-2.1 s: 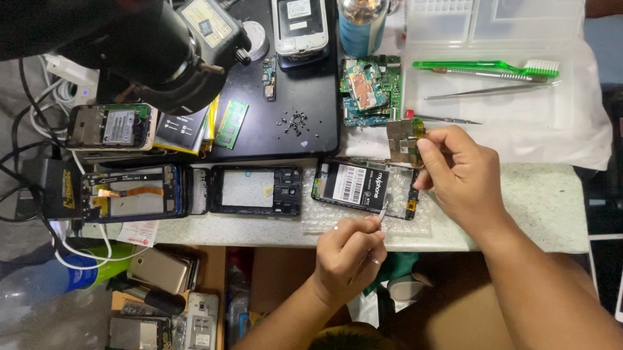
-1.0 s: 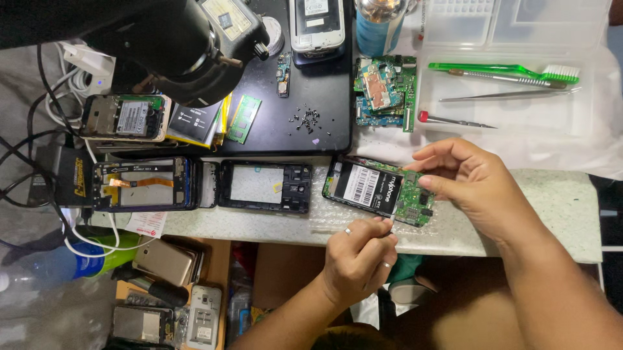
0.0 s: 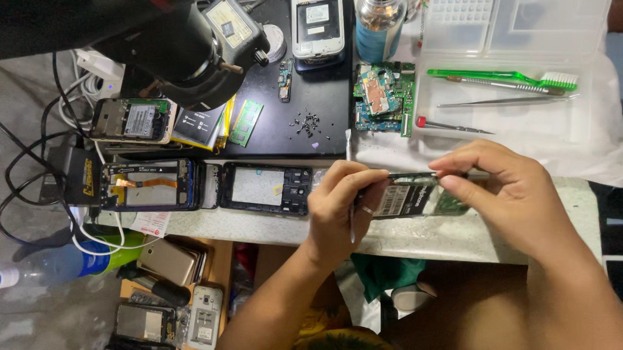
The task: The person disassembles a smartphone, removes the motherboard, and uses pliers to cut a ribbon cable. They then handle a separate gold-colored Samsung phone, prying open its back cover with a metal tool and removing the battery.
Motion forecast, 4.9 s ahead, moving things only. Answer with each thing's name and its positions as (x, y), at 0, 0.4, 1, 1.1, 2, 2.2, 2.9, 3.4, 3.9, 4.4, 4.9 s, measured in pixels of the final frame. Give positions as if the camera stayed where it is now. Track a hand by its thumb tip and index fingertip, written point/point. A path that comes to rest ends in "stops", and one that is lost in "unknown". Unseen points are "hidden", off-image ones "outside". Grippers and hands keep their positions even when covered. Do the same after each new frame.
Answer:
black opened smartphone with myphone battery: (414, 194) (415, 172) (454, 149) (445, 145) (439, 137) (443, 136) (441, 117) (449, 158) (380, 212) (385, 196) (379, 187)
green L-shaped motherboard: (451, 200) (433, 207) hidden hidden hidden hidden hidden (442, 214) (415, 243) (409, 227) (411, 224)
metal pry tool: (350, 190) (354, 186) (383, 197) (387, 203) (388, 197) (397, 199) (405, 197) (372, 200) (319, 206) (382, 137) (473, 100)
left hand: (382, 183)/(382, 171) (384, 182)/(381, 169) (423, 192)/(420, 185) (430, 197)/(424, 195) (423, 191)/(424, 182) (427, 196)/(436, 181) (441, 181)/(442, 183) (408, 198)/(408, 192) (360, 191)/(358, 184) (395, 177)/(388, 165) (461, 108)/(473, 93)
right hand: (448, 184)/(438, 169) (406, 189)/(413, 179) (437, 194)/(446, 189) (437, 192)/(448, 187) (441, 185)/(447, 172) (451, 172)/(450, 164) (445, 157)/(446, 160) (444, 192)/(442, 179) (385, 202)/(380, 201) (389, 182)/(383, 180) (392, 181)/(387, 180)

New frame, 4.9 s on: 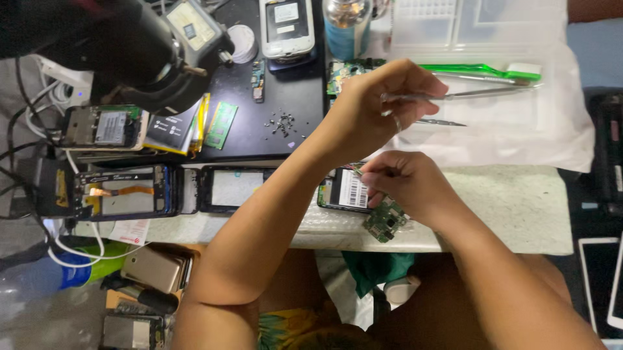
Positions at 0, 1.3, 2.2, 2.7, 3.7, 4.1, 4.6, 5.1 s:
metal pry tool: (438, 96) (462, 118) stops
left hand: (423, 105)/(433, 90) (380, 287)/(378, 270) (391, 257)/(397, 244) (345, 182)/(348, 172) (371, 165)/(378, 145) outside outside (425, 15)/outside
right hand: (366, 178)/(362, 178) (365, 174)/(360, 172) (368, 168)/(363, 167) (364, 176)/(364, 176) (375, 181)/(366, 173) (375, 172)/(379, 172) (381, 178)/(382, 171) (368, 172)/(366, 171)

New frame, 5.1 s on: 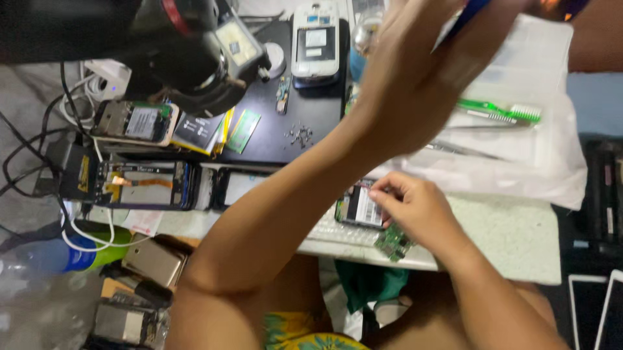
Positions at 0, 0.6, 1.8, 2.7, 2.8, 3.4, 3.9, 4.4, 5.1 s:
green L-shaped motherboard: (393, 242) (397, 242) (403, 245) (413, 248) stops
blue-handled cutting pliers: (469, 15) (349, 243) (353, 230) (353, 228) (351, 227) (350, 228) (348, 243) (365, 240) (364, 235)
left hand: (443, 70)/(447, 21) (332, 255)/(349, 261) (331, 229)/(345, 245) (332, 223)/(342, 241) (332, 223)/(339, 243) (335, 223)/(339, 241) (332, 253)/(345, 249) (349, 237)/(356, 262) (344, 227)/(366, 246)
right hand: (374, 195)/(373, 193) (375, 199)/(372, 198) (381, 201)/(376, 202) (382, 205)/(377, 206) (383, 204)/(378, 205) (382, 204)/(378, 205) (384, 202)/(379, 203) (384, 203)/(379, 205) (387, 207)/(380, 208)

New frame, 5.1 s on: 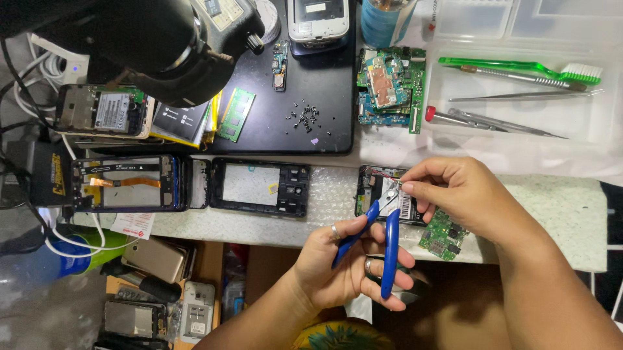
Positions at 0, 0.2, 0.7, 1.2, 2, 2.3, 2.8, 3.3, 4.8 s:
blue-handled cutting pliers: (382, 224) (381, 224) (380, 225) (379, 226) (379, 224) (379, 223) (374, 217) (350, 201) (376, 227)
left hand: (358, 214)/(386, 237) (357, 215)/(387, 238) (356, 214)/(381, 236) (354, 217)/(376, 236) (356, 214)/(376, 232) (360, 214)/(370, 236) (362, 214)/(363, 237) (326, 190)/(343, 218) (354, 222)/(377, 243)

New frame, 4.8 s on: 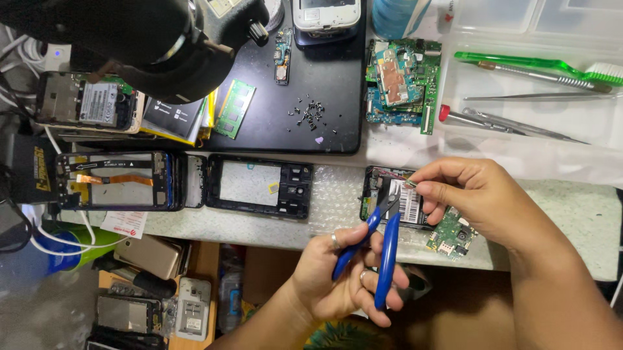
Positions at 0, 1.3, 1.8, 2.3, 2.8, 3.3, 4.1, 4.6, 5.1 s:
green L-shaped motherboard: (453, 234) (448, 240) (425, 243) (436, 241) (440, 243) (439, 245) (439, 231) (429, 196) (420, 192)
blue-handled cutting pliers: (382, 230) (383, 213) (385, 214) (386, 217) (384, 218) (372, 232) (621, 80) (607, 63) (607, 63)
left hand: (358, 223)/(382, 247) (385, 226)/(380, 236) (391, 224)/(379, 236) (389, 224)/(389, 238) (389, 224)/(384, 242) (365, 244)/(377, 249) (587, 59)/(586, 49) (424, 188)/(414, 162) (397, 202)/(400, 174)
right hand: (421, 190)/(411, 186) (419, 188)/(411, 189) (417, 187)/(412, 187) (418, 186)/(409, 183) (418, 186)/(409, 184) (430, 181)/(421, 180) (446, 167)/(436, 164) (500, 132)/(491, 129) (451, 185)/(455, 148)

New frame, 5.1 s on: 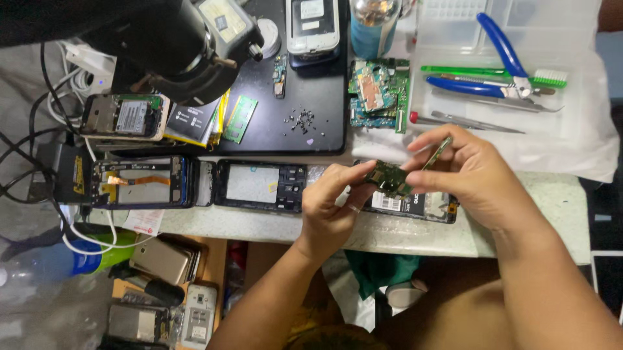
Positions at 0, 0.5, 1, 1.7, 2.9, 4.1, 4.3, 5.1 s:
black opened smartphone with myphone battery: (406, 197) (406, 197) (404, 189) (382, 134) (258, 183) stops
green L-shaped motherboard: (390, 179) (439, 132) (442, 128) (489, 94) (374, 160) (418, 135) (426, 154) (423, 157)
clear bubble wrap sheet: (385, 226) (385, 226) (385, 226) (385, 226) (375, 213) (399, 212) stops
left hand: (373, 188)/(370, 161) (370, 201)/(375, 194) (392, 226)/(380, 221) (324, 142)/(340, 119) (357, 219)/(357, 208) (390, 149)/(396, 127) (396, 151)/(401, 131) (397, 150)/(396, 131)
right hand: (415, 174)/(416, 146) (469, 131)/(482, 119) (473, 126)/(485, 112) (511, 111)/(536, 102) (402, 159)/(414, 148) (444, 145)/(449, 121) (438, 152)/(438, 132) (436, 155)/(444, 132)

